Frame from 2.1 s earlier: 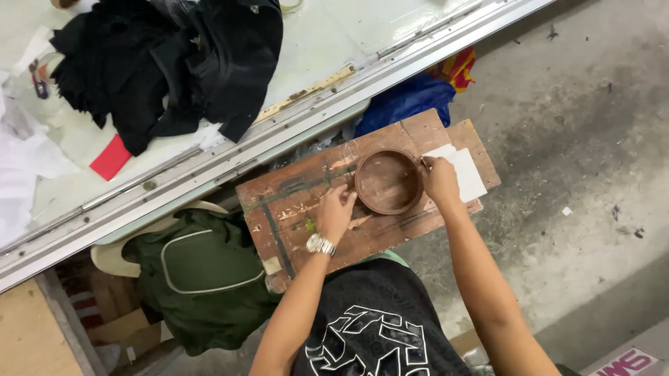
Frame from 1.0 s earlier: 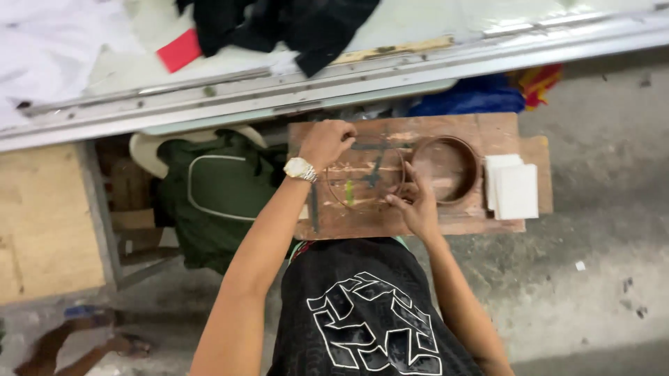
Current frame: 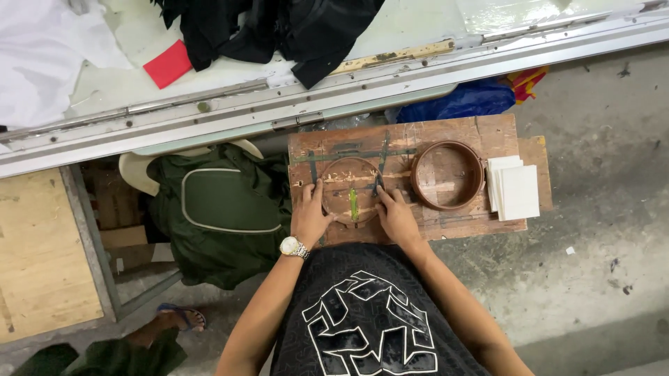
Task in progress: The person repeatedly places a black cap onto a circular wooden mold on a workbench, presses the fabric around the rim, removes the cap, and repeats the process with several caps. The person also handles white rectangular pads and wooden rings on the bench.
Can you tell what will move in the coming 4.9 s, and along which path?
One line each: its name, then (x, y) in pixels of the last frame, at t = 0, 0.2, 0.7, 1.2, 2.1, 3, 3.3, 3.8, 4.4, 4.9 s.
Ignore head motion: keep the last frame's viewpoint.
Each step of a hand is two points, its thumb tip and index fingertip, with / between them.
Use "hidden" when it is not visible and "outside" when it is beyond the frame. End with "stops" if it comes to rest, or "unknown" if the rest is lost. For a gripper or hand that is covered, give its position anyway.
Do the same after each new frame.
black cap fabric with yellow logo: hidden hidden outside outside (341, 215) (348, 229) (345, 225) (350, 216) (350, 212) (349, 210)
left hand: (336, 217)/(319, 181) (336, 216)/(322, 181) (383, 31)/(369, 3) (365, 13)/(362, 22) (332, 226)/(318, 220) (345, 215)/(341, 216) (347, 207)/(346, 201) (348, 193)/(347, 192) (345, 189)/(346, 189) (346, 200)/(348, 195)
right hand: (376, 205)/(377, 186) (379, 205)/(383, 180) (378, 204)/(388, 173) (387, 185)/(392, 168) (346, 231)/(358, 214) (378, 226)/(384, 207) (354, 216)/(357, 197) (360, 194)/(362, 188) (360, 192)/(363, 188) (357, 203)/(358, 194)

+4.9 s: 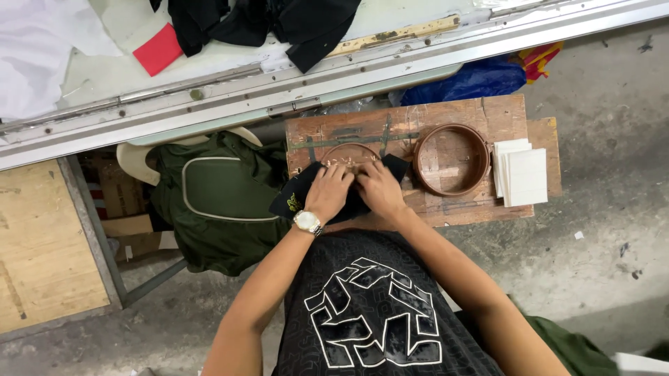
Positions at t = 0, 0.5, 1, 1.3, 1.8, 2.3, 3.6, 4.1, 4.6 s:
brown inner hoop ring: hidden hidden hidden hidden (451, 161) (451, 157) (354, 177) stops
left hand: (347, 186)/(348, 181) (352, 186)/(352, 182) (344, 206)/(341, 187) (344, 198)/(343, 187) (350, 208)/(350, 204) (354, 211)/(355, 209) (359, 209)/(356, 209) (326, 188)/(320, 165) (318, 179)/(333, 140)
right hand: (358, 189)/(359, 180) (359, 194)/(360, 181) (363, 208)/(359, 181) (364, 208)/(361, 182) (368, 206)/(360, 182) (486, 167)/(497, 161) (370, 208)/(383, 156) (370, 208)/(381, 156) (385, 188)/(376, 147)

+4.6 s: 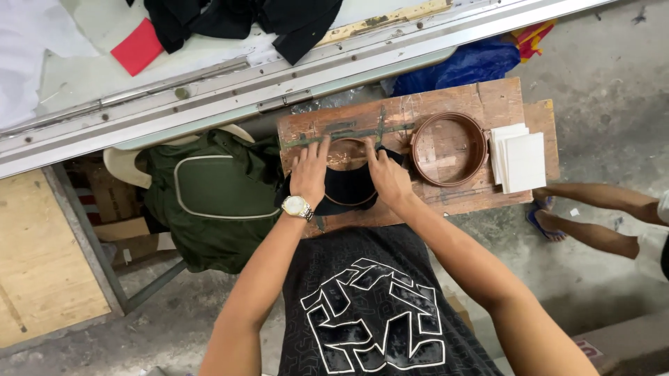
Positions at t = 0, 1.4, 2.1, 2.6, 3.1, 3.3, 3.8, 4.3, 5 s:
brown outer hoop ring: (349, 171) (348, 174) (341, 170) (343, 176) outside stops
black cap fabric with yellow logo: (347, 188) (348, 190) (344, 190) (339, 185) outside stops
brown inner hoop ring: (349, 171) (349, 176) (341, 168) (343, 174) outside stops
brown outer hoop ring: hidden hidden hidden hidden (500, 197) (500, 197) (460, 151) (453, 156) (341, 172)
left hand: (313, 177)/(326, 136) (334, 184)/(338, 157) (342, 173)/(336, 170) (348, 217)/(358, 210) (447, 334)/(471, 330) outside (424, 149)/(415, 144) (415, 135)/(412, 130) (324, 204)/(302, 174)
right hand: (382, 182)/(371, 141) (362, 170)/(361, 153) (353, 169)/(360, 164) (366, 199)/(380, 190) outside (488, 90)/(506, 72) (484, 153)/(488, 142) (482, 166)/(503, 148) (357, 193)/(378, 165)

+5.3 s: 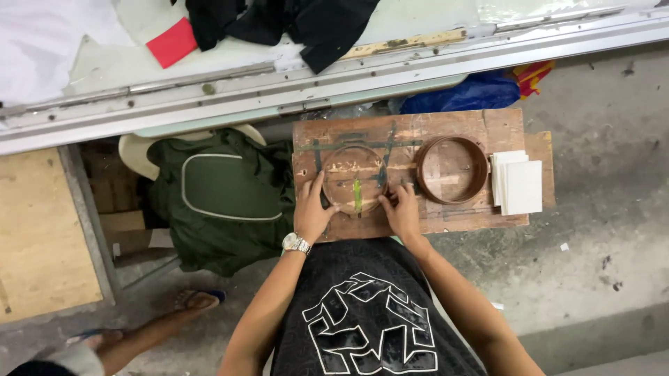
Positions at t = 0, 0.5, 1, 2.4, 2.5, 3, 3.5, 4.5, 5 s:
black cap fabric with yellow logo: hidden hidden outside (337, 208) (325, 208) (347, 214) (349, 208) (351, 200) (353, 192)
left hand: (339, 208)/(322, 172) (364, 87)/(359, 71) outside (307, 196)/(290, 184) (295, 210)/(272, 199) (358, 193)/(355, 189) (357, 184)/(353, 183) (350, 175)/(348, 176) (353, 195)/(356, 179)
right hand: (379, 197)/(389, 189) (381, 199)/(396, 165) (398, 192)/(405, 161) (363, 226)/(378, 205) (358, 221)/(365, 193) (356, 208)/(371, 194) (362, 185)/(367, 181) (364, 175)/(372, 164) (366, 191)/(365, 178)

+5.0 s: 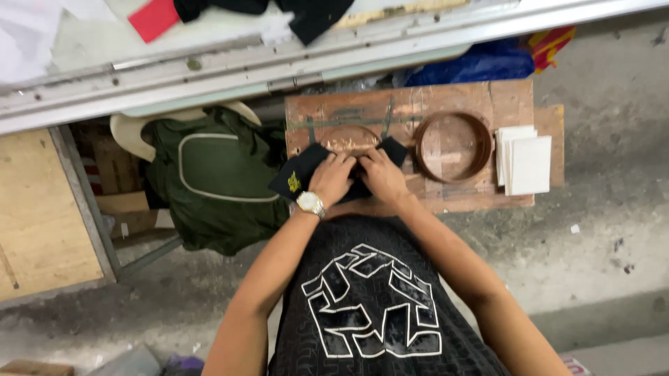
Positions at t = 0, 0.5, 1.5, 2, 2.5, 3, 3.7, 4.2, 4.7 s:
brown inner hoop ring: hidden hidden hidden hidden (453, 148) (453, 148) (468, 130) (354, 159) (353, 159)
left hand: (350, 181)/(353, 164) (350, 170)/(350, 164) (342, 186)/(342, 171) (331, 180)/(335, 173) (362, 204)/(351, 194) (352, 194)/(354, 188) (355, 195)/(355, 193) (357, 192)/(354, 196) (365, 190)/(358, 184)
right hand: (363, 176)/(362, 164) (361, 178)/(362, 164) (363, 191)/(362, 167) (369, 189)/(368, 174) (362, 191)/(357, 167) (466, 146)/(467, 138) (498, 151)/(503, 146) (386, 161)/(392, 156) (372, 191)/(384, 142)

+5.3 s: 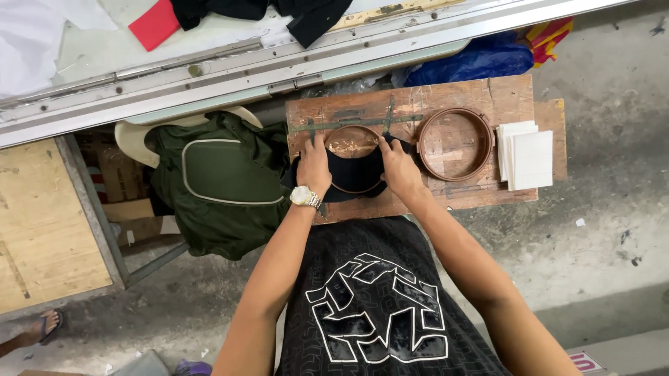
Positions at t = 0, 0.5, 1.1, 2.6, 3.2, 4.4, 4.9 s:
brown outer hoop ring: (353, 159) (355, 159) (357, 155) (352, 158) (468, 8) outside outside
black cap fabric with yellow logo: (352, 175) (354, 173) (355, 168) (347, 168) (443, 47) outside outside
brown inner hoop ring: (353, 159) (355, 158) (357, 154) (353, 157) (468, 7) outside outside
brown outer hoop ring: (456, 143) (456, 143) (456, 143) (456, 143) (456, 143) (458, 144) (424, 146)
left hand: (320, 167)/(322, 137) (326, 158)/(340, 129) (339, 146)/(340, 138) (350, 198)/(358, 191) (518, 369)/(540, 371) (435, 142)/(431, 135) (419, 112)/(421, 104)
right hand: (386, 181)/(383, 139) (384, 158)/(376, 130) (385, 148)/(373, 123) (376, 180)/(402, 159) (494, 71)/(515, 82) (507, 147)/(507, 138) (475, 162)/(511, 109)

